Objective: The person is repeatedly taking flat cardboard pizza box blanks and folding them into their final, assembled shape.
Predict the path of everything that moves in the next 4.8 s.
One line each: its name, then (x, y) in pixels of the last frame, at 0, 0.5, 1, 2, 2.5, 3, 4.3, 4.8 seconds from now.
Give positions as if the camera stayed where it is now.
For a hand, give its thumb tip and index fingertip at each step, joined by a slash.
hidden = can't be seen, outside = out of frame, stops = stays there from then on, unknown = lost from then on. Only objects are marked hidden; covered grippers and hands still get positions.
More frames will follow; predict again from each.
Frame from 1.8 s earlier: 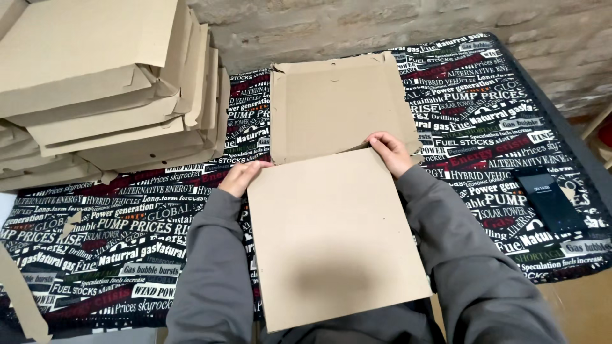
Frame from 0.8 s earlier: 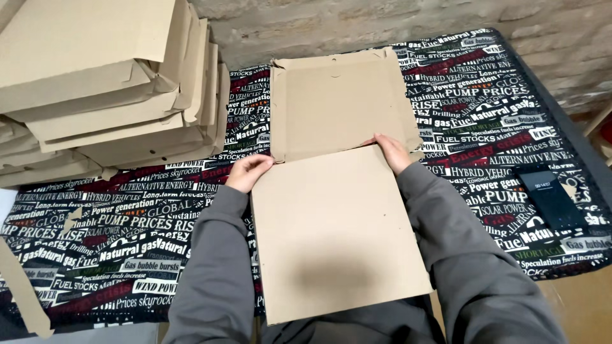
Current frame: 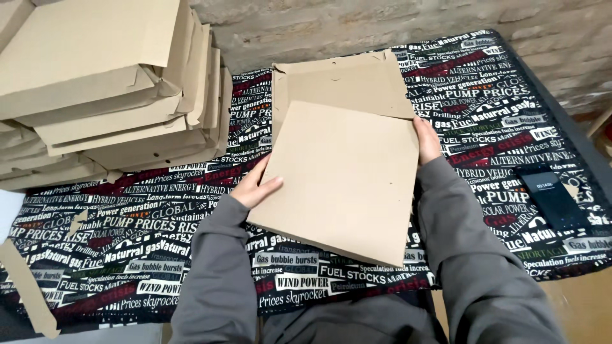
closed brown cardboard pizza box: (338, 179) (358, 171) (244, 123) outside outside outside stops
cardboard pizza box lid with finger hole: (339, 84) (339, 84) (339, 84) (339, 84) (339, 84) (326, 117) stops
left hand: (282, 177)/(272, 151) (268, 192)/(270, 154) (102, 217)/(121, 166) outside outside (285, 171)/(284, 160) (289, 171)/(287, 170) (289, 170)/(287, 168)
right hand: (412, 114)/(416, 117) (434, 108)/(435, 113) (426, 113)/(412, 118) (387, 138)/(384, 135) (384, 142)/(382, 138) (369, 166)/(368, 150) (369, 153)/(369, 151) (367, 158)/(367, 156)

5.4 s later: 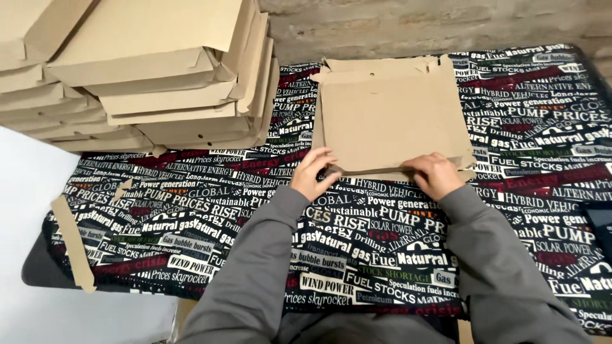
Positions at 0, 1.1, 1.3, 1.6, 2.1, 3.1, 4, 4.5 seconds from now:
cardboard pizza box lid with finger hole: (388, 122) (385, 114) (388, 114) (383, 115) (384, 120) (379, 185) (378, 187) (378, 192)
left hand: (338, 171)/(337, 157) (304, 163)/(307, 156) (317, 165)/(318, 162) (323, 163)/(325, 161) (337, 176)/(336, 160) (290, 160)/(295, 149) (308, 128)/(308, 126) (312, 144)/(297, 145)
right hand: (414, 172)/(405, 165) (433, 177)/(431, 165) (417, 171)/(408, 161) (416, 170)/(406, 164) (413, 174)/(402, 168) (449, 168)/(448, 149) (441, 167)/(443, 150) (438, 167)/(443, 151)

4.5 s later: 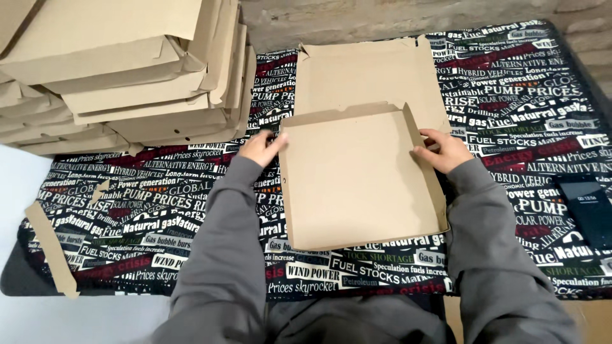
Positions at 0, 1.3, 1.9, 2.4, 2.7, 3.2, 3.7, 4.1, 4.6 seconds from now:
cardboard pizza box lid with finger hole: (359, 177) (348, 123) (83, 14) (93, 22) stops
cardboard pizza box base tray: (368, 76) (368, 76) (368, 76) (368, 76) (368, 76) (374, 98) (364, 110) (351, 111) (355, 107)
left hand: (288, 131)/(274, 134) (254, 147)/(242, 111) (64, 68)/(56, 95) (85, 39)/(1, 66) (297, 149)/(298, 136) (302, 127)/(302, 129) (313, 170)/(310, 159) (316, 166)/(315, 165) (318, 164)/(317, 162)
right hand: (416, 148)/(421, 132) (490, 107)/(453, 106) (448, 112)/(431, 113) (429, 121)/(419, 118) (405, 139)/(405, 129) (393, 153)/(394, 133) (388, 146)/(390, 142) (382, 156)/(383, 152) (377, 161)/(378, 156)

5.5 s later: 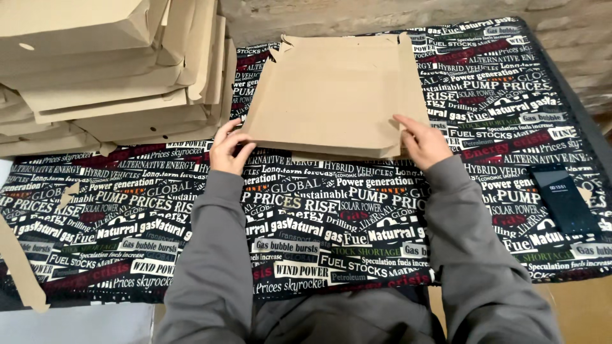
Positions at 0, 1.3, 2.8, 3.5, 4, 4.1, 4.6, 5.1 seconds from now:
cardboard pizza box base tray: (330, 105) (309, 114) (338, 165) (347, 216) (347, 215) (347, 215) (342, 212) (342, 215)
left hand: (254, 143)/(251, 138) (337, 186)/(324, 185) (269, 155)/(269, 151) (269, 153)/(270, 148) (271, 157)/(270, 150) (272, 167)/(267, 151) (262, 171)/(262, 150) (267, 166)/(264, 158)
right hand: (403, 134)/(392, 120) (339, 174)/(343, 167) (421, 117)/(419, 108) (395, 130)/(389, 125) (393, 130)/(387, 126) (393, 130)/(387, 127) (392, 130)/(386, 129) (391, 127)/(384, 133)

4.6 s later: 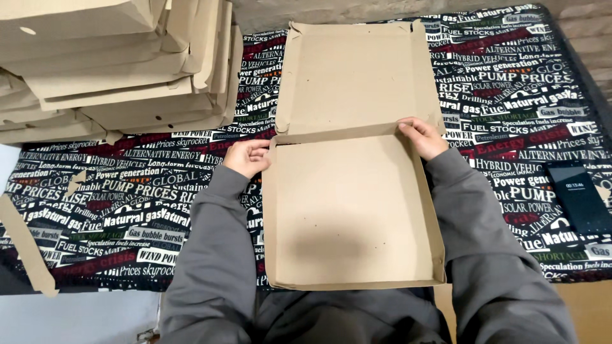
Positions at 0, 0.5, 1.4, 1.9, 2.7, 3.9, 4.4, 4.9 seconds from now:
cardboard pizza box lid with finger hole: (69, 11) (69, 11) (69, 11) (69, 11) outside (355, 134) (351, 125) (347, 132)
cardboard pizza box base tray: (349, 207) (349, 211) (356, 149) (355, 137) (373, 150) hidden hidden hidden
left hand: (267, 163)/(268, 141) (273, 158)/(270, 150) (282, 154)/(281, 135) (228, 68)/(197, 43) (158, 86)/outside (281, 174)/(262, 154) (281, 176)/(273, 153) (279, 174)/(268, 159)
right hand: (402, 123)/(395, 121) (401, 120)/(393, 126) (450, 96)/(437, 92) (418, 114)/(429, 96) (449, 100)/(453, 84) (414, 181)/(421, 179) (420, 178)/(422, 173) (412, 178)/(419, 175)

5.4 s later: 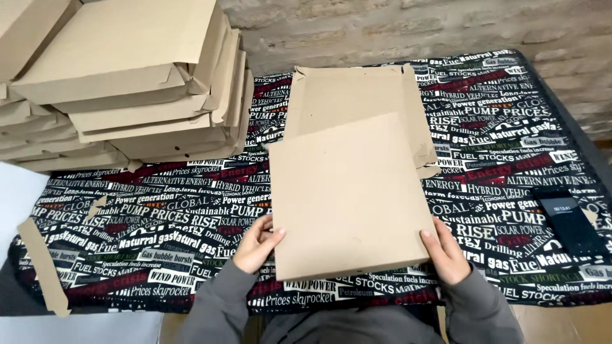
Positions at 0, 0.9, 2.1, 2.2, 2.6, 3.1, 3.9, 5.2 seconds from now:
cardboard pizza box lid with finger hole: (346, 196) (327, 216) (329, 216) (329, 217) (331, 218) (334, 220) (333, 223) (360, 168)
left hand: (287, 229)/(278, 214) (263, 165)/(268, 162) (240, 158)/(247, 154) (229, 158)/(247, 152) (245, 157)/(248, 147) (250, 163)/(259, 159) (246, 166)/(259, 152) (291, 195)/(290, 166)
right hand: (425, 230)/(425, 215) (397, 211)/(401, 201) (384, 159)/(383, 148) (386, 159)/(384, 148) (387, 158)/(384, 145) (385, 157)/(382, 144) (385, 159)/(385, 151) (437, 142)/(444, 130)

